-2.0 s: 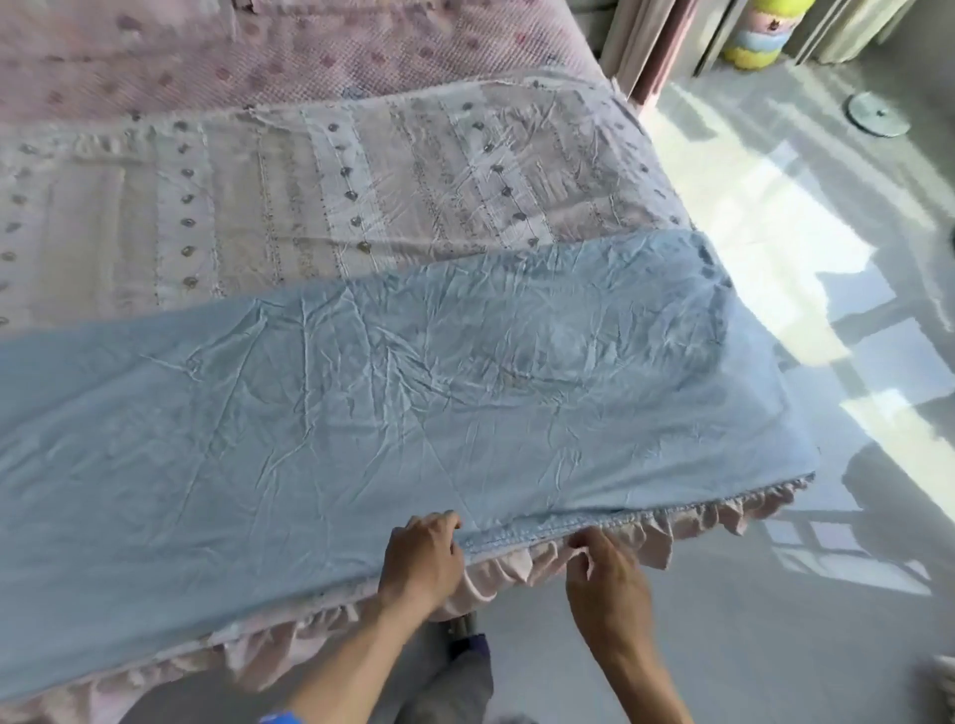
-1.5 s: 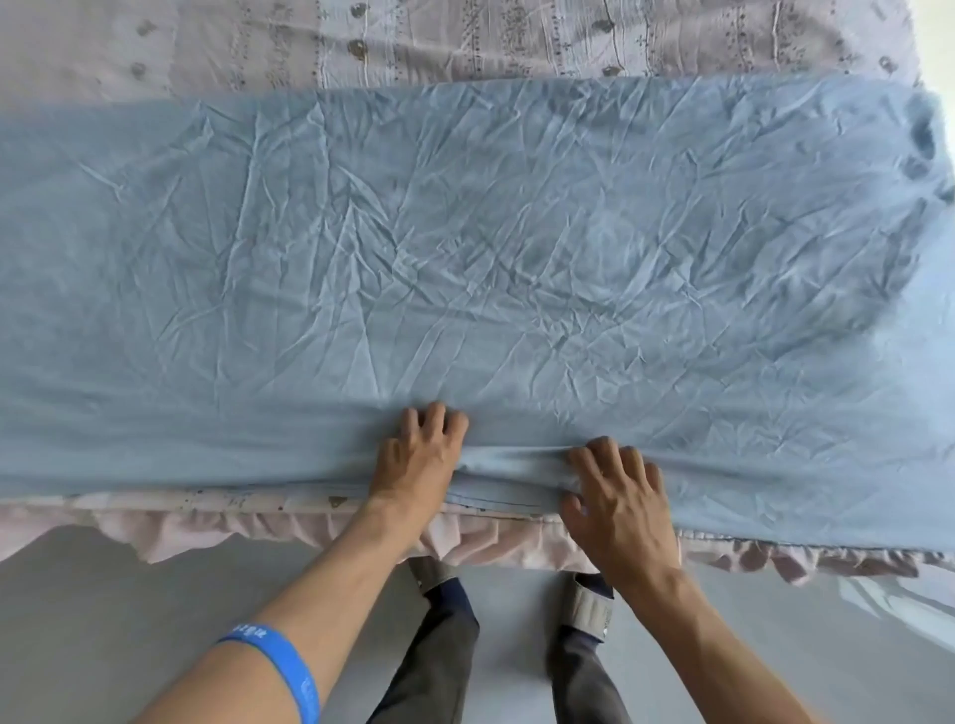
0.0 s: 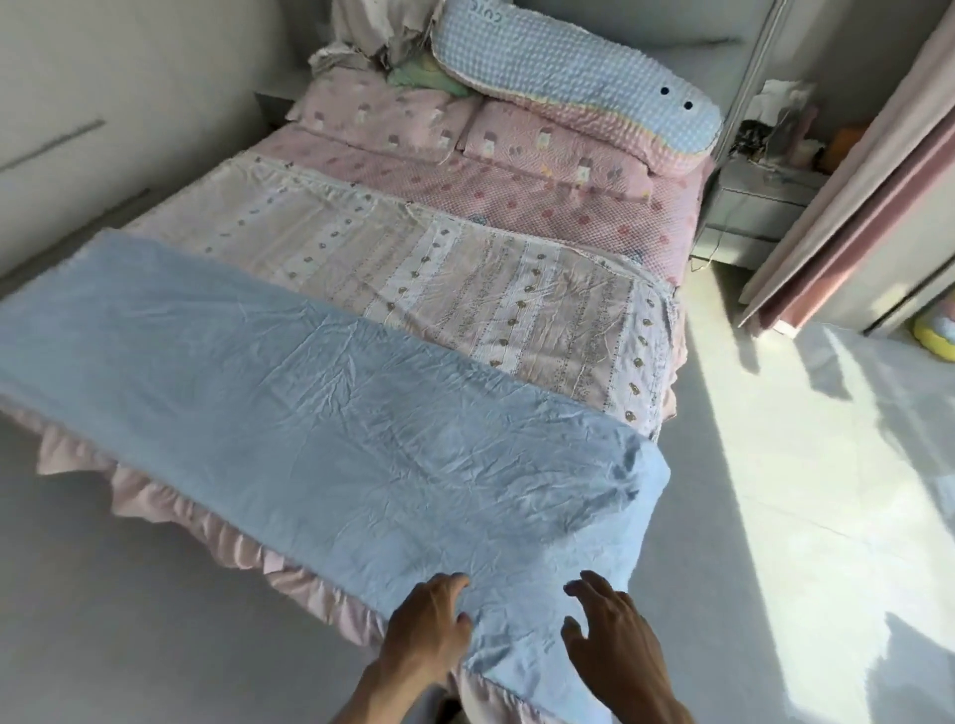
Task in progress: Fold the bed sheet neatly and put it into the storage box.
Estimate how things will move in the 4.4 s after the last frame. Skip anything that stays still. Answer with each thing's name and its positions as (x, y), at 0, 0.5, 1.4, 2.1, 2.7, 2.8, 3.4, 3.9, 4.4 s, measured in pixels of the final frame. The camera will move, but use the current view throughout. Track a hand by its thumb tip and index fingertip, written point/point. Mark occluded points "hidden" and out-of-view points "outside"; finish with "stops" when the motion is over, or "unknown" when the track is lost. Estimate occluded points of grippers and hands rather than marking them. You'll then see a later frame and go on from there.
light blue bed sheet: (328, 433) (328, 433) (412, 460) (401, 464) (390, 508) (391, 516) (421, 536) (458, 550) (466, 556)
left hand: (467, 604)/(471, 563) (493, 563)/(481, 541) (570, 614)/(533, 592) (552, 587)/(532, 583) (469, 628)/(492, 627) (467, 648)/(493, 646) (591, 672)/(586, 677) (658, 710)/(650, 711) (660, 723)/(651, 718)
right hand: (567, 603)/(562, 567) (578, 566)/(554, 528) (607, 455)/(591, 431) (598, 509)/(592, 490) (577, 663)/(538, 655) (596, 696)/(561, 673) (628, 576)/(618, 567) (676, 588)/(669, 588) (637, 598)/(628, 594)

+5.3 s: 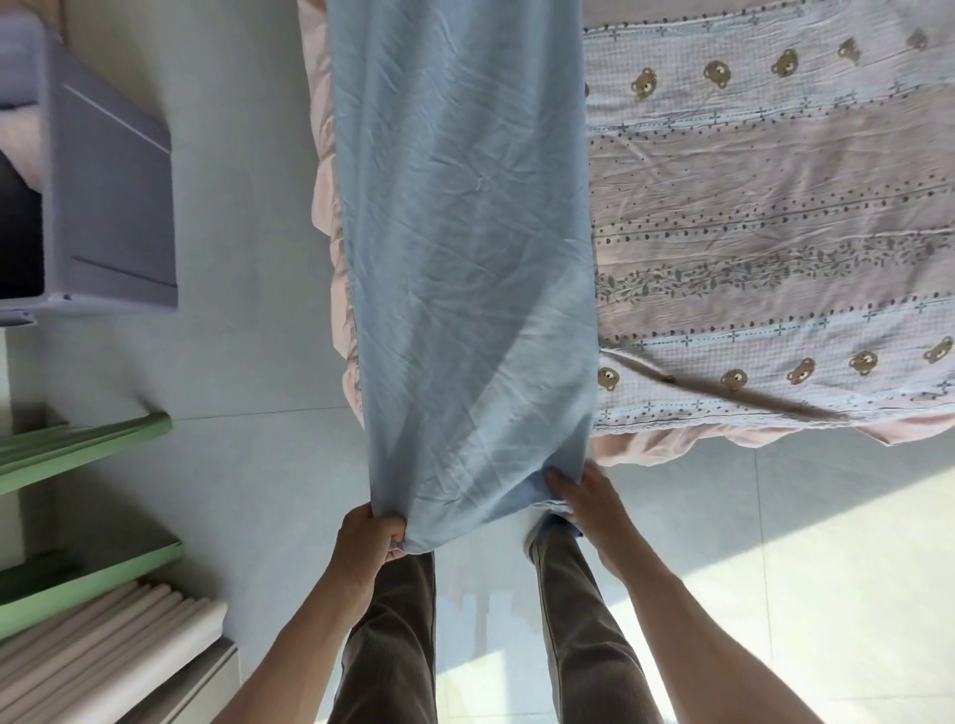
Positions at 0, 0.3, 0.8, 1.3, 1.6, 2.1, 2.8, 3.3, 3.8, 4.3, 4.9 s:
light blue bed sheet: (467, 224) (466, 235) (466, 244) (470, 165) outside outside outside outside outside outside outside
left hand: (403, 539)/(404, 530) (411, 530)/(406, 526) (403, 535)/(404, 524) (394, 507)/(393, 498) (308, 388)/(295, 344) unknown
right hand: (549, 473)/(551, 486) (585, 513)/(609, 527) (591, 542)/(613, 546) (617, 556)/(615, 566) (534, 396)/(548, 398) unknown

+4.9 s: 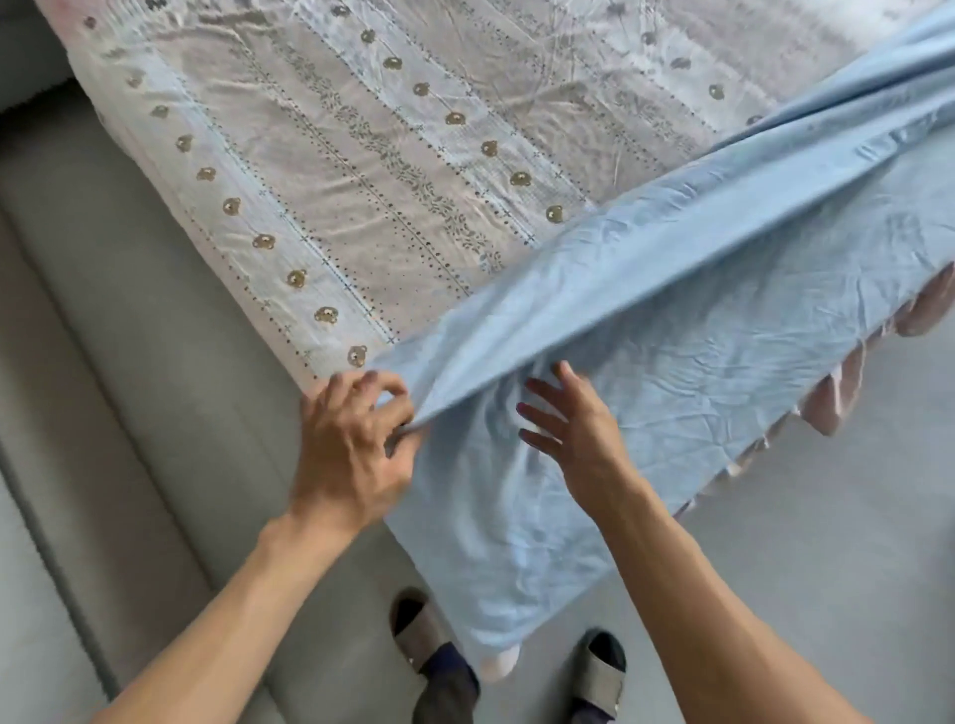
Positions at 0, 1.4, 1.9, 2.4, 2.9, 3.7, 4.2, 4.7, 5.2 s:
light blue bed sheet: (664, 313) (675, 353) (659, 342) (693, 301) (694, 279) (684, 294) (720, 265) (751, 232) (762, 225)
left hand: (412, 432)/(404, 430) (404, 466)/(392, 448) (518, 650)/(501, 636) (592, 539)/(599, 468) (780, 401)/(788, 411) (856, 284)/(880, 286) (954, 228)/outside outside outside
right hand: (557, 368)/(542, 368) (637, 503)/(628, 507) (633, 522)/(625, 522) (749, 445)/(731, 461) (943, 334)/(934, 334) outside/(947, 176) outside outside outside

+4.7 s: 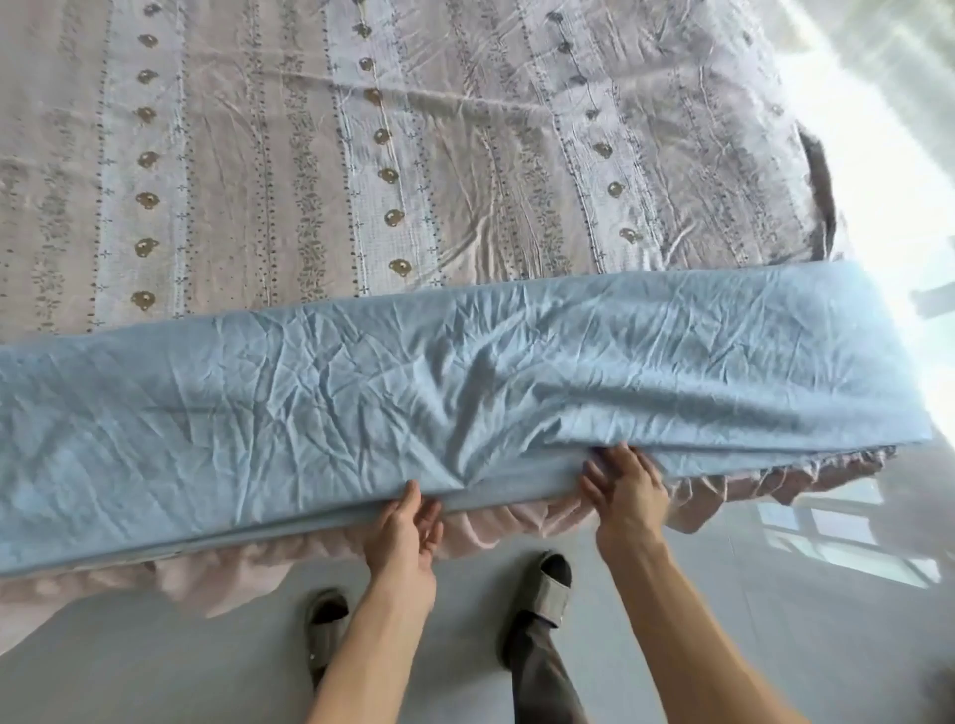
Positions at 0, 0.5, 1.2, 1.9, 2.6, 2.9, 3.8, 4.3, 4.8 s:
light blue bed sheet: (418, 400) (475, 398) (650, 385) (620, 375) (731, 361) (823, 344) (921, 282) (854, 300) (745, 336)
left hand: (427, 478)/(428, 481) (488, 489)/(487, 490) (731, 458)/(729, 464) (850, 422)/(826, 454) (948, 358)/(905, 382) outside/(898, 388) outside outside (838, 402)/(839, 411)
right hand: (612, 436)/(613, 440) (732, 422)/(729, 437) (947, 447)/(948, 436) (840, 332)/(815, 308) outside/(935, 291) outside outside (880, 199)/(877, 206) (753, 253)/(752, 254)

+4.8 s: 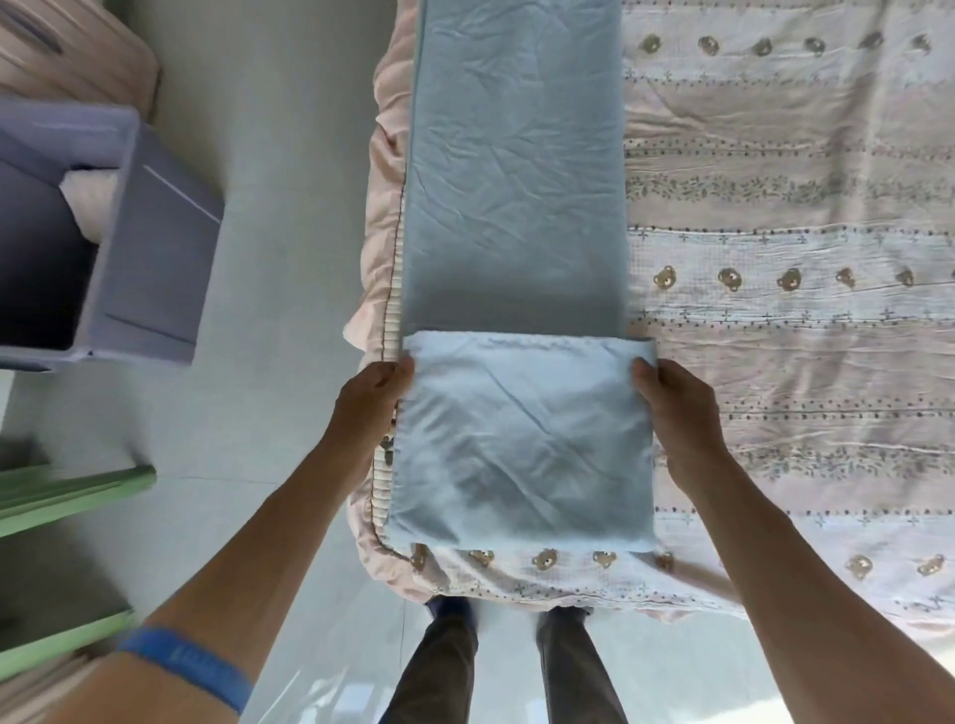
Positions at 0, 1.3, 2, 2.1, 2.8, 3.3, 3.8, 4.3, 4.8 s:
light blue bed sheet: (518, 306) (517, 352) (518, 361) (521, 335) (517, 231) (518, 226) (517, 238) (529, 168) (515, 36)
left hand: (423, 371)/(416, 399) (421, 536)/(400, 567) (392, 679)/(386, 670) (377, 639)/(388, 626) (429, 299)/(417, 315) (419, 406)/(417, 415) (439, 475)/(432, 417) (432, 462)/(436, 440) (440, 83)/(432, 68)
right hand: (623, 372)/(625, 392) (608, 525)/(609, 548) (656, 674)/(672, 682) (672, 643)/(666, 631) (611, 336)/(612, 344) (621, 408)/(616, 430) (596, 466)/(605, 414) (628, 436)/(615, 426) (611, 121)/(637, 96)

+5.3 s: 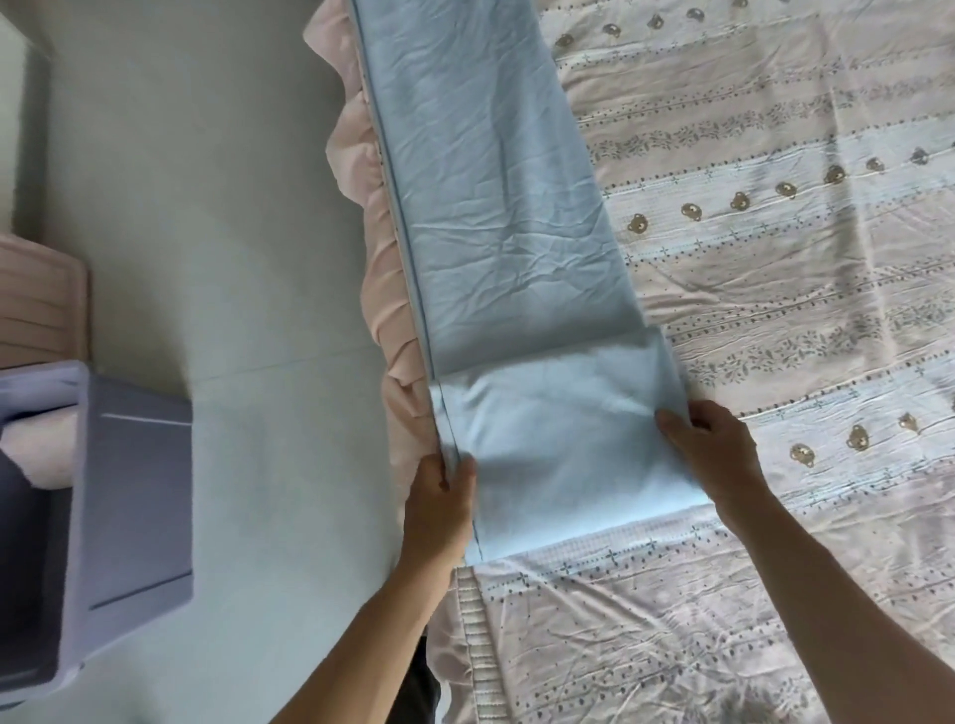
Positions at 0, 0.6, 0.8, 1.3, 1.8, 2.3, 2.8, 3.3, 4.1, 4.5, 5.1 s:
light blue bed sheet: (522, 313) (532, 298) (515, 287) (448, 137) (460, 118) (471, 138) (461, 69) outside outside outside outside
left hand: (471, 452)/(468, 466) (488, 567)/(522, 492) (498, 546)/(529, 488) (453, 345)/(479, 314) (428, 223)/(416, 220) (421, 240)/(423, 214) (428, 241)/(443, 197) (404, 105)/(404, 111) (416, 67)/(424, 44) (404, 20)/(421, 25) outside
right hand: (659, 416)/(663, 414) (660, 511)/(715, 498) (630, 488)/(631, 493) (634, 282)/(645, 286) (573, 280)/(582, 277) (576, 295)/(585, 314) (558, 166)/(557, 181) (543, 22)/(552, 33) (519, 118)/(524, 144) outside/(493, 4) outside

